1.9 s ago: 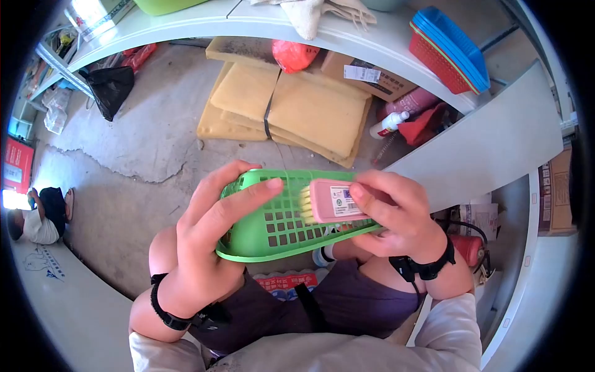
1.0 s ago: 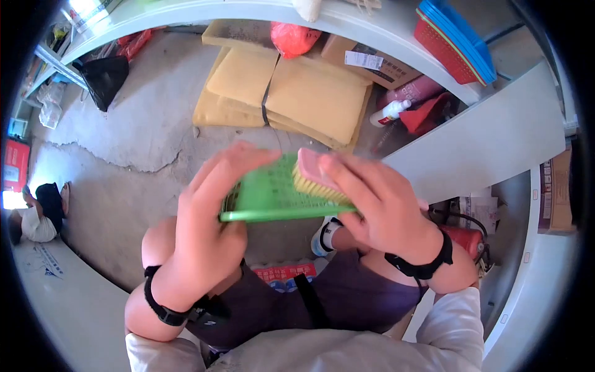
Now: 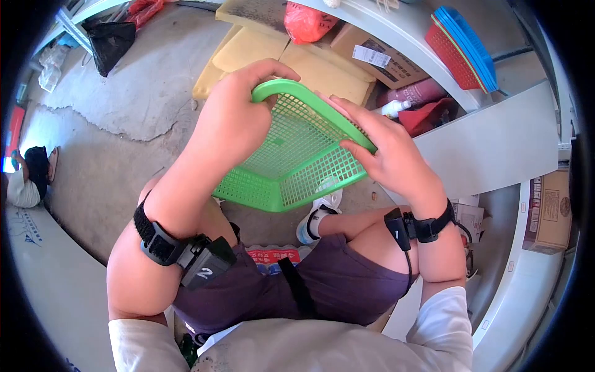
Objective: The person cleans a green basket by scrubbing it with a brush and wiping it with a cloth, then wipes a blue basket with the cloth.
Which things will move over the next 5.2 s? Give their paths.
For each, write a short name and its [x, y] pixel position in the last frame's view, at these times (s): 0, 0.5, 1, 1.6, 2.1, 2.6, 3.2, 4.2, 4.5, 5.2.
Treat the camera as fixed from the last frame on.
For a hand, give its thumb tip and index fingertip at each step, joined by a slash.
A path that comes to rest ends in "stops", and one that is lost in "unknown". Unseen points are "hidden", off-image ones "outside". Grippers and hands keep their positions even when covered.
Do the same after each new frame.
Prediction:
green plastic mesh basket: [286, 149] [285, 150] [286, 156] [284, 153] [280, 144] [290, 123] [296, 130] [274, 127] [276, 125] [281, 125]
pink scrub brush with yellow bristles: [339, 112] [338, 112] [338, 116] [338, 121] [329, 115] [333, 94] stops
left hand: [270, 99]/[289, 80] [265, 94]/[283, 76] [266, 101]/[283, 83] [265, 99]/[280, 82] [256, 105]/[275, 80] [264, 95]/[282, 68] [270, 95]/[283, 68] [329, 107]/[320, 95] [334, 105]/[333, 105] [334, 93]/[326, 93]
right hand: [348, 145]/[339, 102] [342, 145]/[333, 100] [344, 155]/[334, 110] [344, 149]/[336, 111] [325, 142]/[334, 105] [327, 119]/[341, 90] [331, 119]/[344, 101] [343, 104]/[350, 103] [342, 105]/[346, 98] [345, 109]/[350, 97]

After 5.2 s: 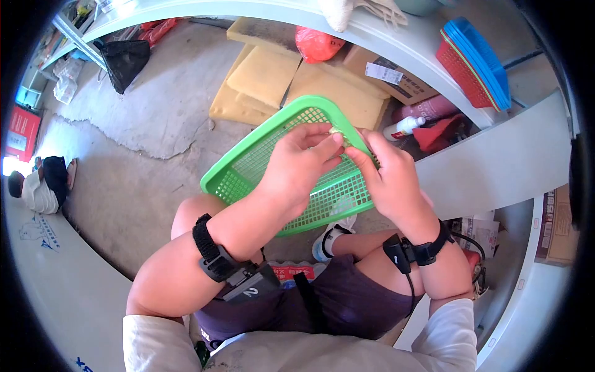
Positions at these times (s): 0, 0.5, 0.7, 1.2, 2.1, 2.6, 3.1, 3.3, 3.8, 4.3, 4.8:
green plastic mesh basket: [288, 167] [290, 168] [290, 167] [289, 169] [317, 175] [319, 169] [327, 152] [323, 137] [329, 142] [328, 166] [329, 160]
pink scrub brush with yellow bristles: [342, 138] [347, 140] [347, 140] [353, 141] [361, 142] [378, 139] [418, 144] [402, 131] [401, 129] [383, 143] [378, 131]
left hand: [339, 133]/[333, 130] [333, 137]/[334, 139] [332, 137]/[333, 139] [349, 159]/[348, 148] [298, 145]/[322, 104] [291, 138]/[319, 107] [279, 105]/[282, 87] [253, 84]/[259, 76] [270, 100]/[271, 97] [308, 142]/[317, 102] [285, 149]/[321, 107]
right hand: [350, 151]/[356, 135] [350, 155]/[358, 134] [350, 155]/[358, 134] [351, 155]/[358, 133] [355, 169]/[364, 134] [362, 164]/[377, 127] [390, 145]/[411, 121] [383, 147]/[398, 121] [392, 140]/[402, 122] [380, 160]/[378, 123] [364, 160]/[379, 98]

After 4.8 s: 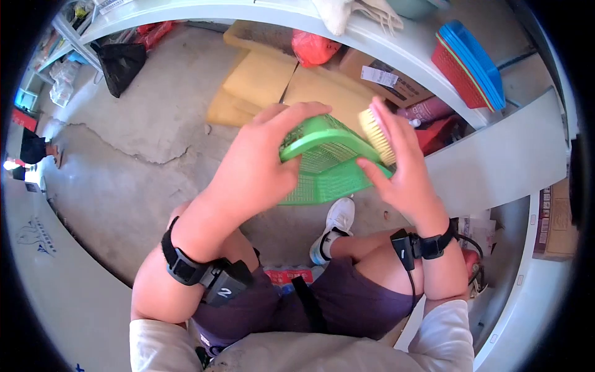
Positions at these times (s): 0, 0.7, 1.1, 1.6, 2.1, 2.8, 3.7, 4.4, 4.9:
green plastic mesh basket: [330, 162] [308, 188] [304, 188] [307, 187] [304, 191] [304, 191] [309, 184] [324, 186] [326, 165]
pink scrub brush with yellow bristles: [377, 133] [350, 147] [336, 144] [343, 142] [339, 145] [338, 146] [353, 138] [357, 146] [401, 151]
left hand: [286, 151]/[322, 110] [285, 148]/[299, 122] [281, 140]/[292, 119] [286, 139]/[296, 121] [288, 140]/[296, 124] [288, 142]/[296, 126] [285, 135]/[294, 111] [289, 160]/[323, 130] [250, 158]/[255, 110]
right hand: [364, 161]/[378, 100] [351, 165]/[346, 123] [340, 164]/[340, 129] [343, 160]/[349, 135] [342, 166]/[348, 142] [340, 166]/[346, 140] [344, 163]/[353, 126] [340, 202]/[354, 132] [380, 192]/[400, 124]

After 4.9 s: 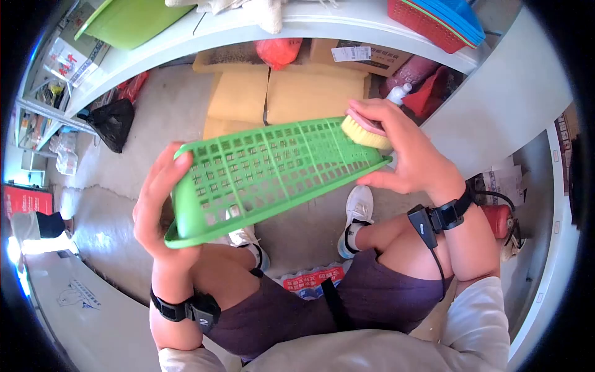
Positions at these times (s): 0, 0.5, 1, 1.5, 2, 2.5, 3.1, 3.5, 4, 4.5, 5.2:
green plastic mesh basket: [274, 177] [278, 190] [265, 167] [249, 205] [253, 189] [264, 202] [285, 177] [306, 197] [267, 189] [240, 173] [250, 170]
pink scrub brush with yellow bristles: [367, 130] [386, 110] [310, 216] [298, 204] [291, 164] [329, 166] [303, 184] [300, 154] [269, 161] [305, 169] [311, 175]
left hand: [200, 193]/[183, 154] [192, 173]/[184, 154] [256, 195]/[250, 146] [221, 215]/[251, 160] [199, 208]/[216, 151] [189, 213]/[201, 166] [198, 165]/[185, 141] [213, 171]/[191, 139] [196, 183]/[177, 150] [165, 183]/[144, 160] [168, 179]/[135, 154]
right hand: [360, 181]/[355, 101] [351, 146]/[364, 89] [300, 202]/[281, 190] [275, 233]/[246, 163] [291, 237]/[273, 116] [345, 202]/[302, 131] [300, 160]/[285, 168] [308, 138]/[282, 145] [311, 138]/[284, 141] [334, 135]/[302, 136] [342, 137]/[309, 137]

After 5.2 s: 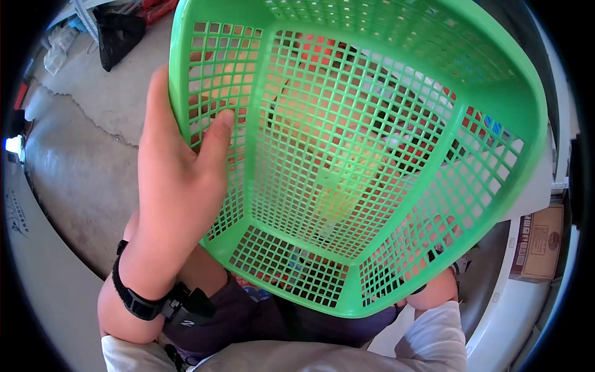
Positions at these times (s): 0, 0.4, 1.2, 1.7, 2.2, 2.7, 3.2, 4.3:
green plastic mesh basket: [344, 153] [345, 159] [343, 166] [336, 167] [335, 166] [333, 168] [332, 170] [311, 162]
pink scrub brush with yellow bristles: [350, 181] [351, 186] [345, 190] [338, 192] [337, 185] [341, 185] [337, 192] [326, 188]
left hand: [222, 113]/[198, 56] [225, 119]/[204, 62] [221, 118]/[201, 67] [218, 118]/[197, 69] [218, 120]/[200, 74] [217, 122]/[201, 73] [221, 122]/[203, 75] [311, 216]/[354, 135]
right hand: [399, 162]/[359, 146] [398, 162]/[359, 147] [396, 167]/[358, 149] [394, 170]/[356, 151] [390, 172]/[355, 152] [389, 174]/[354, 153] [387, 175]/[353, 153] [379, 178]/[345, 152]

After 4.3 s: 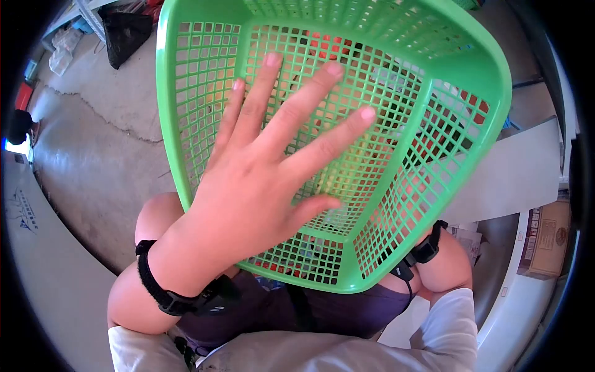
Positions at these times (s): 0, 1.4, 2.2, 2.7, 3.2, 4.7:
green plastic mesh basket: [325, 144] [332, 153] [338, 158] [340, 158] [335, 157] [312, 140]
pink scrub brush with yellow bristles: [339, 172] [335, 173] [341, 174] [340, 176] [340, 171] [324, 162]
left hand: [326, 197]/[366, 118] [307, 216]/[373, 127] [317, 217]/[382, 132] [319, 221]/[384, 132] [319, 211]/[364, 111] [295, 179]/[332, 148]
right hand: [390, 162]/[357, 138] [380, 166]/[350, 139] [388, 171]/[355, 144] [382, 171]/[345, 142] [380, 170]/[346, 144] [369, 156]/[332, 136]

